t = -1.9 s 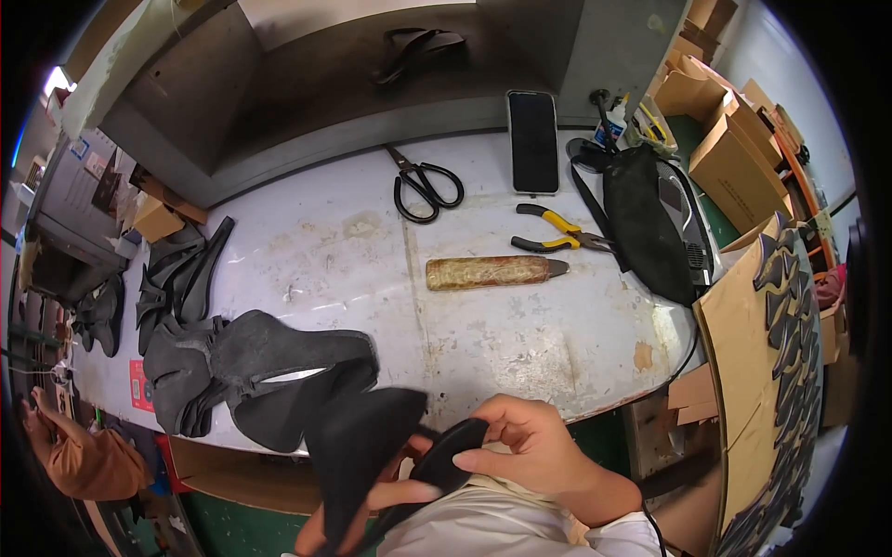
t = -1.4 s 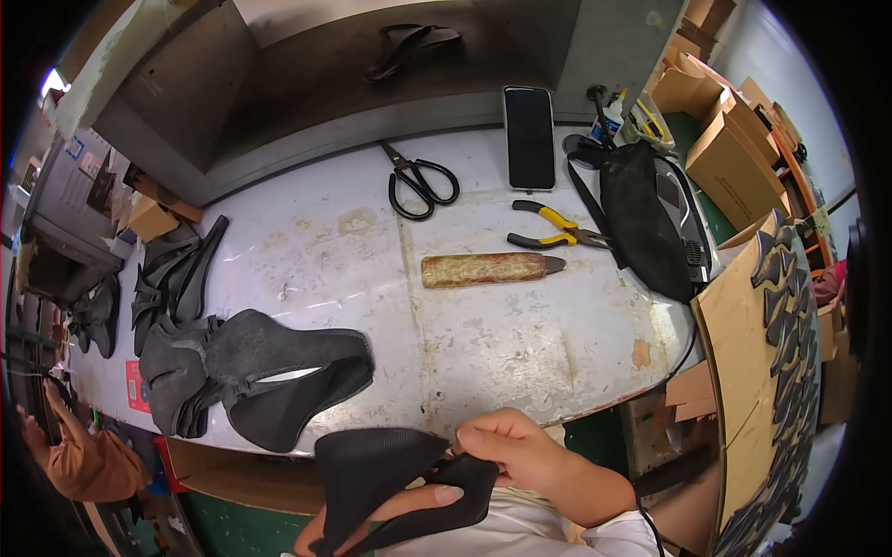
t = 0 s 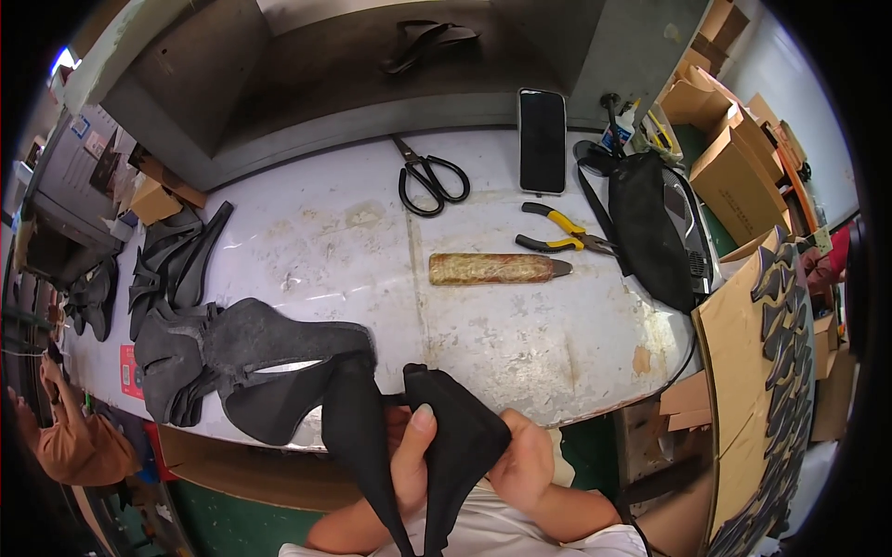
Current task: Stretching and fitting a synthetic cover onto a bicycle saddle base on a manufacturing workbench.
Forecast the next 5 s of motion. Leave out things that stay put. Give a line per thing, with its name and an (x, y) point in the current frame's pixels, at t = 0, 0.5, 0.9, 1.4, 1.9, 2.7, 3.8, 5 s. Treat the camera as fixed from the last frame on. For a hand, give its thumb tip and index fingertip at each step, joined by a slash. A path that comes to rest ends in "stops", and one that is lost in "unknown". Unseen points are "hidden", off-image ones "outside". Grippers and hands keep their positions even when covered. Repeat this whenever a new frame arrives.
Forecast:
black covered saddle piece: (415, 443) (475, 439) (463, 440) (508, 426) (501, 431) (475, 462) (495, 415) (281, 479)
left hand: (426, 416)/(431, 407) (405, 446)/(395, 437) (434, 444)/(422, 444) (453, 443)/(434, 453) (445, 440)/(449, 440) (449, 442)/(452, 467) (491, 433)/(475, 425) (406, 398)/(429, 424)
right hand: (503, 429)/(492, 452) (544, 425)/(543, 430) (468, 478)/(481, 419) (461, 468)/(477, 416) (474, 463)/(476, 426) (489, 456)/(499, 381) (525, 390)/(535, 333) (419, 516)/(405, 487)

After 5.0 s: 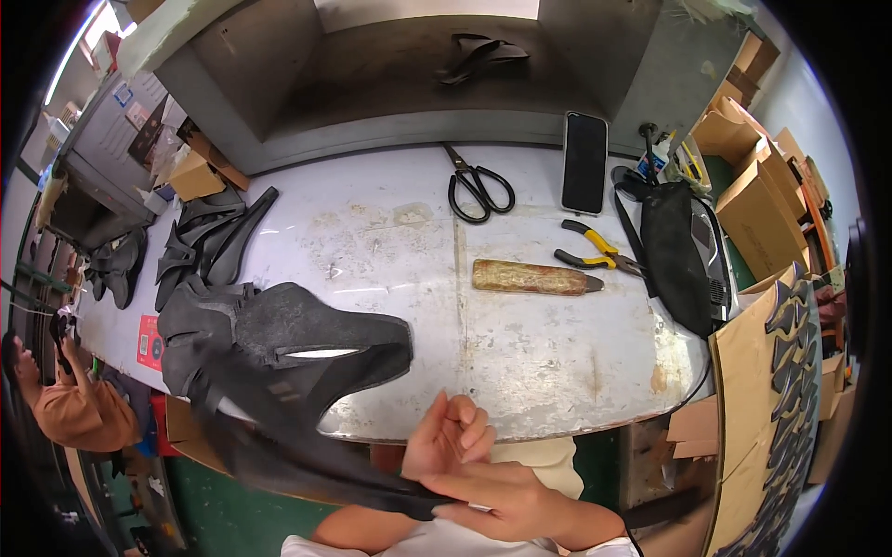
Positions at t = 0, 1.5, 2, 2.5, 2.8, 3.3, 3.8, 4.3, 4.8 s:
black covered saddle piece: (314, 460) outside hidden hidden hidden hidden hidden hidden hidden
black split saddle base: hidden (734, 551) (734, 551) (734, 551) outside (574, 399) (496, 394) (503, 392) (506, 375)
left hand: (444, 393)/(466, 419) (667, 532)/(661, 535) unknown
right hand: (447, 508)/(439, 477) outside outside (750, 549)/(751, 552) (759, 533)/(757, 541) (688, 392)/(682, 396) (603, 377)/(606, 379) (601, 422)/(610, 406) (611, 405)/(620, 403)

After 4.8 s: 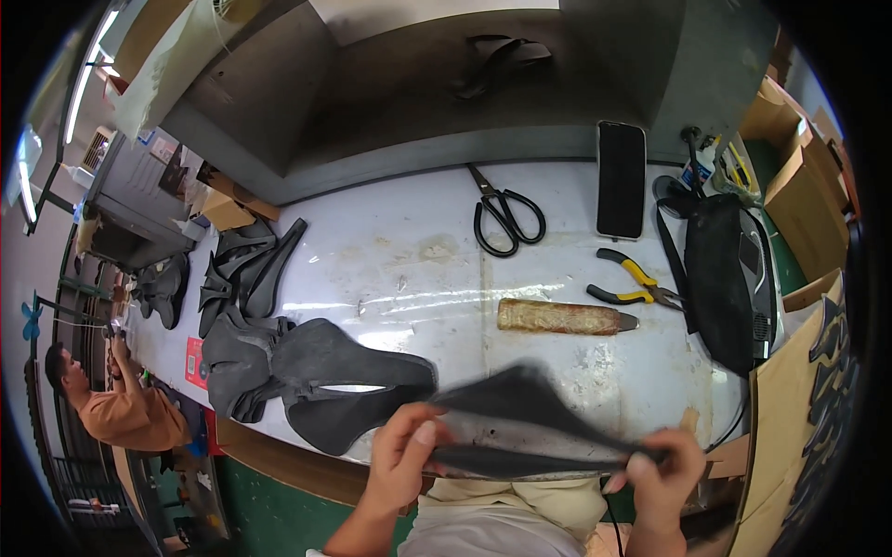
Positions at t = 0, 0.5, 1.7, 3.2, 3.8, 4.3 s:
black split saddle base: (523, 425) (532, 417) (488, 430) (513, 427) stops
black synthetic saddle cover: (348, 414) (346, 410) (204, 520) outside outside (573, 549)
left hand: (419, 424)/(435, 410) (402, 414)/(394, 403) (184, 536)/(185, 514) outside outside outside/(478, 549)
right hand: (626, 464)/(637, 460) (626, 437)/(632, 424) (478, 474)/(480, 457) outside/(574, 550) (663, 551)/(657, 538) (666, 550)/(663, 542)

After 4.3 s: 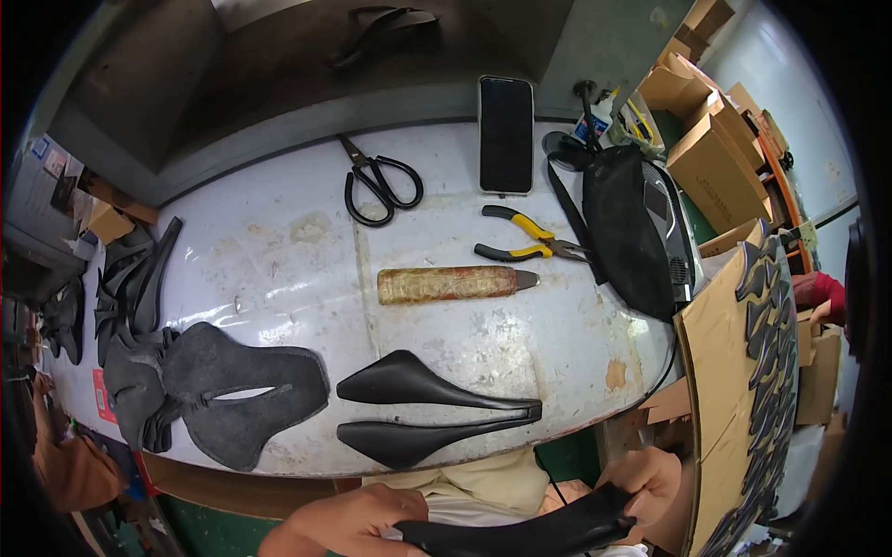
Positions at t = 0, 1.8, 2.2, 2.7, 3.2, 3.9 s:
black split saddle base: (415, 409) (415, 409) (415, 409) (415, 409) (430, 430) (424, 434)
black synthetic saddle cover: (516, 532) (484, 534) outside (441, 515) (426, 413) (418, 415)
left hand: outside/(417, 548) (426, 550)/(424, 514) outside (334, 507)/(292, 471) (390, 456)/(353, 385) (378, 466)/(333, 384)
right hand: (625, 505)/(618, 496) (536, 556)/(540, 534) outside (547, 534)/(562, 512) (539, 414)/(549, 419) (529, 419)/(542, 423)

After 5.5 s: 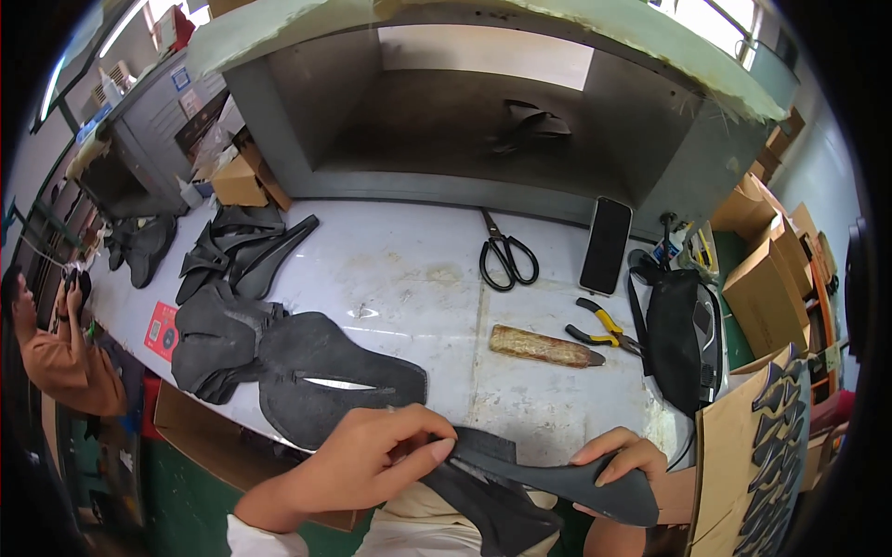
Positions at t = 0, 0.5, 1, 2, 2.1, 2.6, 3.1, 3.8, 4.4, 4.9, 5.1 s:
black split saddle base: (557, 485) (600, 487) (609, 470) (598, 480) (597, 480) (592, 474) (588, 479) (576, 469) (545, 475) (542, 471) (536, 479)
black synthetic saddle cover: (495, 508) (516, 482) (618, 497) (591, 502) (596, 502) (611, 458) (599, 479) (585, 469) (560, 466) (554, 467) (550, 476)
left hand: (437, 450)/(440, 439) (468, 482)/(480, 480) (487, 487)/(498, 487) (482, 511)/(485, 505) (482, 510)/(491, 502) (488, 517)/(513, 493) (474, 510)/(498, 497) (474, 500)/(483, 454) (501, 459)/(492, 412) (495, 464)/(473, 414) (489, 476)/(479, 420)
right hand: (575, 499)/(600, 472) (536, 502)/(535, 493) (512, 513)/(520, 493) (496, 514)/(519, 501) (505, 514)/(526, 498) (512, 521)/(510, 512) (540, 489)/(533, 481) (531, 490)/(504, 496) (517, 491)/(510, 476) (536, 489)/(528, 472) (549, 479)/(537, 464)

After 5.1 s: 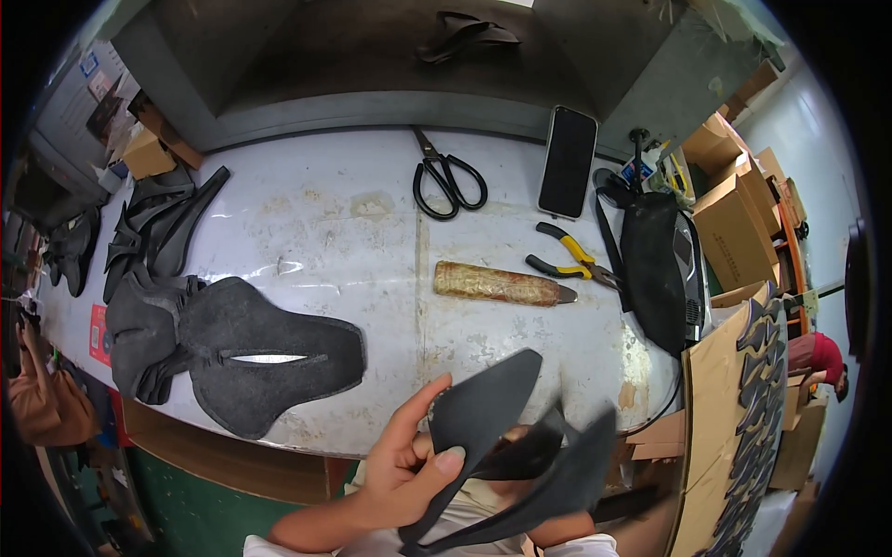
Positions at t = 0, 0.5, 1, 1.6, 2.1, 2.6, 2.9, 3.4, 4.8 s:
black split saddle base: (513, 457) (497, 485) (501, 491) (487, 517) (481, 524) (509, 495) (493, 458) (513, 455) (472, 502)
black synthetic saddle cover: (530, 448) (525, 474) (542, 478) hidden hidden hidden (460, 434) (494, 434) (434, 531)
left hand: (455, 456)/(435, 383) (443, 475)/(445, 405) (446, 486)/(455, 413) (477, 509)/(516, 461) (475, 510)/(498, 478) (473, 504)/(505, 445) (463, 480)/(433, 380) (480, 500)/(430, 403) (469, 500)/(503, 451)
right hand: (529, 454)/(512, 432) (521, 466)/(523, 457) (519, 477)/(519, 470) (489, 505)/(505, 493) (488, 529)/(512, 503) (486, 512)/(535, 426) (562, 454)/(551, 428) (496, 492)/(502, 481) (503, 478)/(497, 471)

